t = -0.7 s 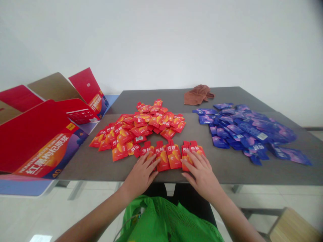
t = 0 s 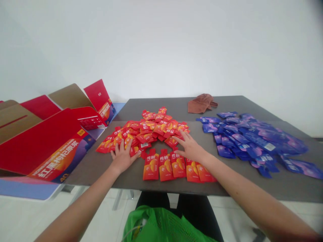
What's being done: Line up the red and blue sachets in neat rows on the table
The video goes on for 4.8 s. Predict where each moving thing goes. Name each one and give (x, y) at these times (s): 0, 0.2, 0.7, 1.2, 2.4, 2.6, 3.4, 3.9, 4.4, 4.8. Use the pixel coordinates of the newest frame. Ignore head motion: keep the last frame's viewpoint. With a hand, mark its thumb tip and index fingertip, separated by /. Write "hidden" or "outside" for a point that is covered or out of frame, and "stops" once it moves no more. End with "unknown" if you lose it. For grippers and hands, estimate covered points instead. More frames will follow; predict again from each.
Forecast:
red sachet: (178, 165) (178, 159) (180, 148) (176, 159) (179, 166) stops
red sachet: (105, 144) (105, 144) (105, 144) (117, 141) (140, 161) (140, 159) (138, 165) stops
red sachet: hidden hidden hidden (137, 142) (137, 142) (137, 142) (131, 142) (124, 165) stops
pile of red sachets: (149, 130) (149, 129) (153, 125) (156, 125) stops
left hand: (139, 152)/(131, 140) (144, 146)/(136, 135) (140, 136)/(134, 128) (130, 142)/(126, 136) (142, 170)/(140, 161) (144, 174)/(147, 164) (132, 142)/(129, 139) (124, 167)/(122, 159) (124, 142)/(123, 141) (141, 137)/(135, 140)
right hand: (175, 152)/(172, 138) (171, 146)/(168, 137) (179, 137)/(178, 128) (175, 172)/(172, 163) (189, 183)/(182, 171) (188, 189)/(181, 176) (194, 182)/(189, 172) (206, 178)/(202, 168) (208, 173)/(206, 162) (207, 173)/(205, 161)

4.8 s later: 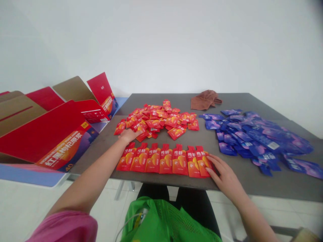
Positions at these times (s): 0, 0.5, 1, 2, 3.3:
red sachet: (141, 133) (121, 137) (108, 152) (114, 152) hidden
left hand: (143, 132)/(137, 134) (123, 136)/(120, 139) (109, 153)/(106, 151) (114, 152)/(112, 153) (125, 139)/(123, 143)
right hand: (207, 169)/(206, 157) (207, 169)/(206, 158) (206, 169)/(205, 157) (196, 178)/(196, 161) (195, 177)/(197, 161)

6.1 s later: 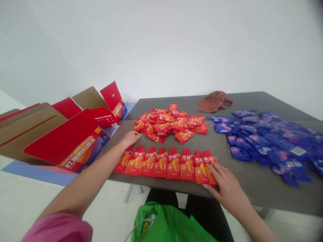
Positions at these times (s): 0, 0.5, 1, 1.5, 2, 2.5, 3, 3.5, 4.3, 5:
red sachet: (135, 161) (135, 161) (135, 161) (135, 161) (135, 161) (135, 161) (135, 161) (137, 162) (133, 168) (136, 164)
red sachet: (123, 161) (123, 161) (123, 161) (123, 161) (123, 161) (123, 161) (123, 161) (123, 161) (123, 161) (125, 154)
red sachet: hidden hidden hidden (130, 146) (131, 141) (132, 135) (130, 139) stops
red sachet: (153, 136) (153, 136) (153, 136) (153, 136) (150, 133) (142, 136) (140, 140) stops
pile of red sachets: (169, 124) (169, 124) (170, 121) (172, 117) stops
left hand: (142, 135)/(139, 137) (144, 131)/(141, 129) (155, 127)/(150, 121) (157, 129)/(155, 123) (147, 138)/(147, 138) (145, 140)/(140, 143) (137, 149)/(140, 147) (139, 161)/(132, 151) (136, 171)/(130, 156) (127, 157)/(123, 151)
right hand: (204, 184)/(207, 167) (206, 181)/(208, 163) (177, 142)/(174, 133) (184, 134)/(183, 126) (188, 146)/(183, 134) (192, 164)/(186, 150) (205, 186)/(199, 171) stops

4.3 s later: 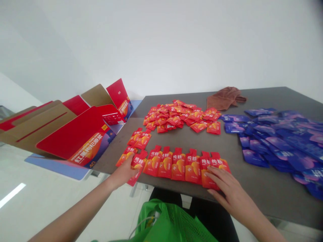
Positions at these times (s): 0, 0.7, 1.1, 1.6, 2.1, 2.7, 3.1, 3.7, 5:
left hand: (141, 168)/(135, 154) (131, 155)/(128, 148) (136, 160)/(131, 153) (124, 158)/(127, 153) (122, 159)/(125, 152) (125, 150)/(124, 143) (136, 140)/(134, 136) (132, 142)/(129, 139) (137, 143)/(133, 139)

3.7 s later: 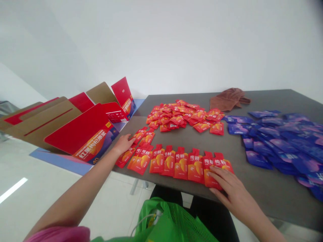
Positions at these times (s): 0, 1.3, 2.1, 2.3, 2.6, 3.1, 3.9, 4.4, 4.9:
red sachet: (126, 157) (127, 158) (134, 150) (126, 156) stops
red sachet: hidden hidden hidden hidden hidden hidden (158, 128) (161, 128) (161, 136)
left hand: (135, 140)/(132, 137) (140, 141)/(135, 137) (141, 150)/(136, 142) (144, 159)/(136, 150) (141, 159)/(137, 151) (143, 160)/(136, 152) (136, 167)/(133, 158) (122, 162)/(120, 153) (123, 162)/(121, 153)
right hand: (212, 189)/(208, 173) (212, 188)/(208, 174) (212, 189)/(208, 174) (212, 189)/(209, 174) (213, 189)/(209, 174) (188, 192)/(182, 176) (149, 196)/(153, 172) (167, 134)/(163, 130) (164, 145)/(163, 146)

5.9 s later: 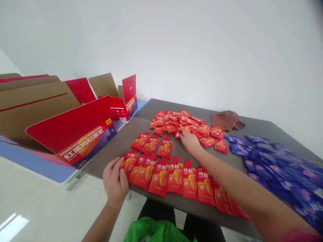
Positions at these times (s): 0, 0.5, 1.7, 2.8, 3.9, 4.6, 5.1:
red sachet: (179, 134) (186, 144) hidden (179, 149) stops
left hand: (122, 169)/(123, 158) (123, 169)/(124, 158) (123, 169)/(124, 158) (123, 169)/(124, 158) (162, 194)/(166, 184) (153, 184)/(159, 177) (149, 175)/(154, 170)
right hand: (183, 138)/(181, 139) (194, 148)/(190, 149) unknown

